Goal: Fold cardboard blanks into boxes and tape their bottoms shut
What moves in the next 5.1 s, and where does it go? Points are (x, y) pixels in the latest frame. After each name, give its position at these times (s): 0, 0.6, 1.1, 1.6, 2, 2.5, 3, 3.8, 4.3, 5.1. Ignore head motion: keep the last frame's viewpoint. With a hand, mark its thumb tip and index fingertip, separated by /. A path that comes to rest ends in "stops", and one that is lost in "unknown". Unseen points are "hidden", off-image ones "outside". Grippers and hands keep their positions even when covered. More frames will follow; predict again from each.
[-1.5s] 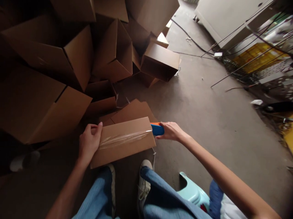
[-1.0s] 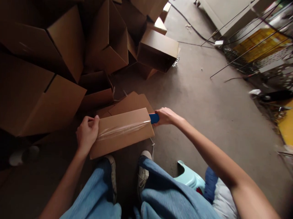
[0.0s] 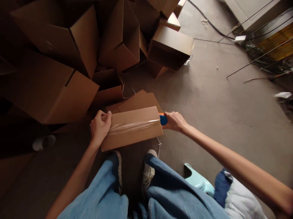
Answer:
small brown cardboard box: (133, 128) (132, 126) (107, 138) (95, 143) (95, 143) (96, 143) (98, 143) (99, 142) stops
orange and blue tape dispenser: (163, 119) (161, 120) (143, 124) (139, 128) (139, 129) (142, 130) (154, 126) (164, 131) (154, 131) (143, 131)
left hand: (109, 113)/(107, 118) (109, 113)/(107, 117) (79, 123)/(78, 123) (102, 122)/(101, 117) (98, 123)/(100, 119) (90, 129)/(94, 126) stops
right hand: (161, 125)/(165, 119) (159, 125)/(163, 120) (144, 131)/(148, 124) (140, 135)/(145, 128) (140, 137)/(144, 129) (142, 130)/(149, 131) (155, 122)/(163, 125) (168, 137)/(170, 129) (156, 137)/(160, 129) (144, 137)/(149, 127)

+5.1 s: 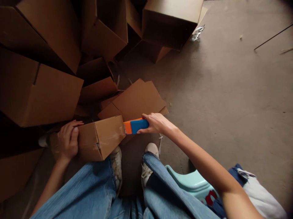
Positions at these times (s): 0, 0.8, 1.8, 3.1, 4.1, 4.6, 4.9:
orange and blue tape dispenser: (137, 127) (132, 127) (137, 133) (138, 125) (144, 107) stops
left hand: (76, 127)/(83, 125) (77, 128)/(83, 126) (84, 125)/(88, 125) (99, 118)/(95, 119) (81, 124)/(84, 125) (77, 126)/(81, 125) (78, 125)/(82, 125)
right hand: (137, 133)/(144, 121) (140, 135)/(128, 120) (128, 142)/(121, 127) (129, 133)/(127, 122) (125, 119)/(126, 123) (121, 123)/(124, 127) (128, 125)/(129, 128)

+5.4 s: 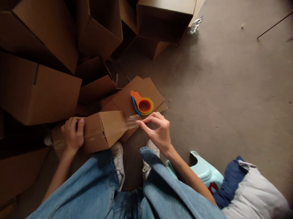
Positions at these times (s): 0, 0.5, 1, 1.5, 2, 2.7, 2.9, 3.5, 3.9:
small brown cardboard box: (91, 133) (90, 133) (86, 131) (89, 126) (93, 122) stops
left hand: (82, 120)/(85, 121) (93, 115)/(93, 114) (109, 112)/(112, 105) (115, 120)/(110, 101) (117, 120)/(113, 102) (121, 121)/(114, 103) stops
right hand: (138, 120)/(141, 125) (146, 116)/(151, 119) (149, 115)/(152, 118) (151, 114)/(152, 119) (139, 115)/(141, 120) (131, 117)/(133, 122) (129, 118)/(131, 123) (126, 120)/(129, 125) (126, 120)/(128, 125)

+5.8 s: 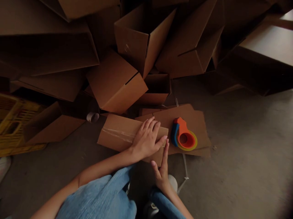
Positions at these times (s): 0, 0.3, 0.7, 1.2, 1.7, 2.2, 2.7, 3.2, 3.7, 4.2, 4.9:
right hand: (153, 159)/(167, 143) (153, 160)/(166, 142) (152, 160)/(166, 141) (152, 160)/(166, 141) (151, 161)/(166, 140) (149, 161)/(164, 137) (149, 164)/(164, 138) (150, 164)/(165, 139) (151, 164)/(165, 141) (151, 163)/(167, 147) (151, 163)/(163, 140)

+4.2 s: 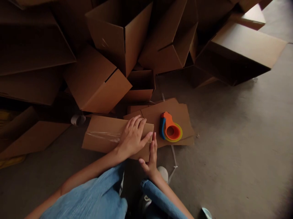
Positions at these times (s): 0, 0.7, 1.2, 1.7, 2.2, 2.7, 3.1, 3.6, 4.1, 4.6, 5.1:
small brown cardboard box: (118, 137) (118, 138) (118, 137) (118, 137) (118, 137) (118, 137) (118, 137) (119, 136) (119, 142) (139, 141) (138, 141)
left hand: (151, 133)/(147, 120) (151, 132)/(147, 119) (151, 132)/(148, 120) (151, 132)/(148, 120) (151, 132)/(147, 120) (151, 131)/(147, 119) (151, 131)/(147, 119) (149, 130)/(150, 121) (88, 131)/(92, 129) (120, 141)/(113, 128) (120, 141)/(109, 122)
right hand: (139, 160)/(153, 142) (139, 160)/(151, 135) (141, 161)/(152, 139) (138, 160)/(150, 139) (138, 159)/(148, 138) (135, 159)/(153, 136) (139, 157)/(160, 139) (139, 158)/(153, 139) (143, 157)/(155, 135) (162, 146)/(168, 137) (157, 140)/(169, 127)

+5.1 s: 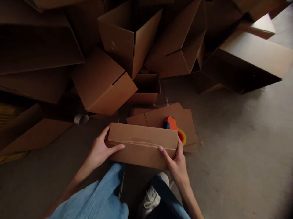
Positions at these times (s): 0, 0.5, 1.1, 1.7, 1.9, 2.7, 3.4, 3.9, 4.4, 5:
small brown cardboard box: (142, 145) (141, 145) (141, 145) (140, 145) (142, 145) (142, 145) (141, 145) (141, 145) (154, 157) (140, 147)
left hand: (123, 143)/(113, 124) (112, 142)/(113, 125) (118, 138)/(115, 124) (124, 135)/(115, 122) (127, 135)/(113, 121) (128, 138)/(116, 124) (114, 135)/(120, 139) unknown
right hand: (161, 146)/(174, 133) (161, 146)/(173, 133) (162, 145)/(174, 132) (161, 146)/(173, 132) (161, 146)/(173, 133) (169, 145)/(170, 132) (169, 146)/(168, 133) (188, 140)/(167, 132) (240, 165)/(212, 135) (170, 156)/(170, 142)

